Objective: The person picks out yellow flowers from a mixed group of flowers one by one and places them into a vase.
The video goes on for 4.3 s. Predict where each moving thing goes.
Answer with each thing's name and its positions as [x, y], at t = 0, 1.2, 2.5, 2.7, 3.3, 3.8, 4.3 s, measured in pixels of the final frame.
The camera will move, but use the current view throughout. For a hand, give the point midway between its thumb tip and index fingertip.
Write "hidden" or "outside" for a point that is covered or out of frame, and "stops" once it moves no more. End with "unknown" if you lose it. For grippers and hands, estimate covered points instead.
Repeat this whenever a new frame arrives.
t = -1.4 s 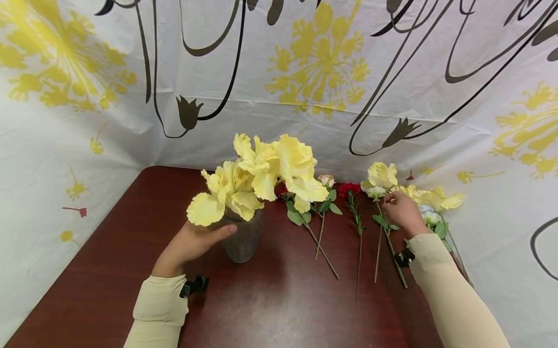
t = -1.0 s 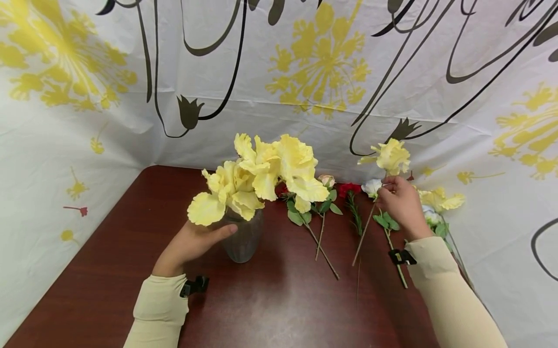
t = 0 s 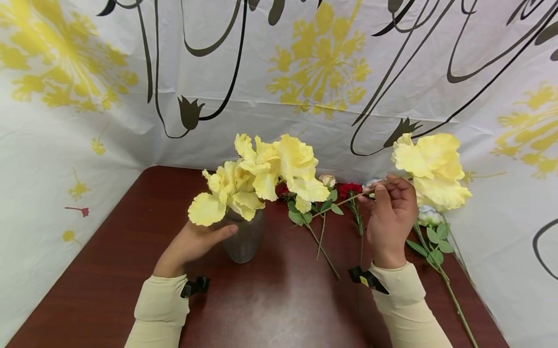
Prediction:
yellow iris flower: [423, 174] [389, 190] [326, 183] [309, 182] [277, 181] [264, 195] [264, 195]
right hand: [387, 181] [344, 189] [293, 191] [282, 194] [272, 199] [324, 208] [418, 226]

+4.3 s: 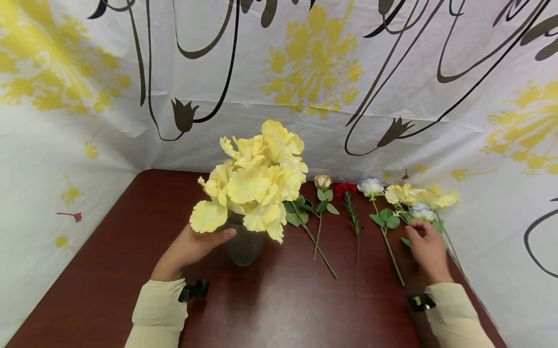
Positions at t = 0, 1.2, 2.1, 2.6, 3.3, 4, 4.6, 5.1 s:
yellow iris flower: [439, 199] hidden [443, 207] [456, 206] [490, 178] [483, 166] [455, 171] [447, 177]
left hand: [237, 214] [236, 215] [236, 214] [236, 215] [237, 216] [236, 216] [236, 214] [242, 224]

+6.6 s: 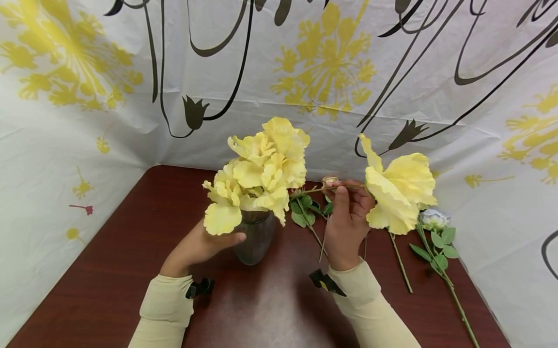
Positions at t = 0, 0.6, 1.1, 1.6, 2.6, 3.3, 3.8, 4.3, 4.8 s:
yellow iris flower: [394, 190] [334, 180] [299, 176] [296, 184] stops
yellow iris flower: [415, 202] [415, 202] [415, 202] [415, 202] [415, 202] [417, 203] [419, 190] [422, 174] [419, 167]
right hand: [346, 184] [304, 188] [280, 195] [286, 199] [425, 215] [429, 229] [424, 214] [416, 200] [404, 190]

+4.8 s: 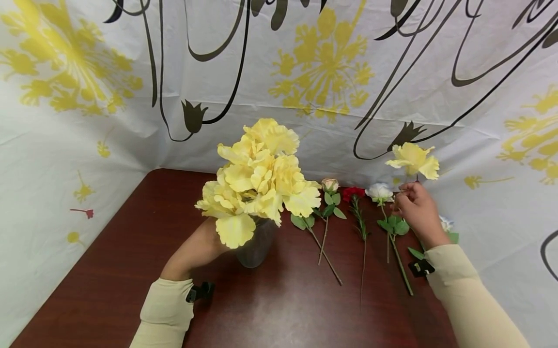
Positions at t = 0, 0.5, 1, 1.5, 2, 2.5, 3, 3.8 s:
yellow iris flower: [413, 167] [430, 164] [444, 170] [441, 174] [422, 172] [375, 175] [342, 176] [310, 192]
right hand: [403, 191] [399, 183] [404, 184] [397, 189] [370, 190] [331, 194] [306, 195] [280, 207]

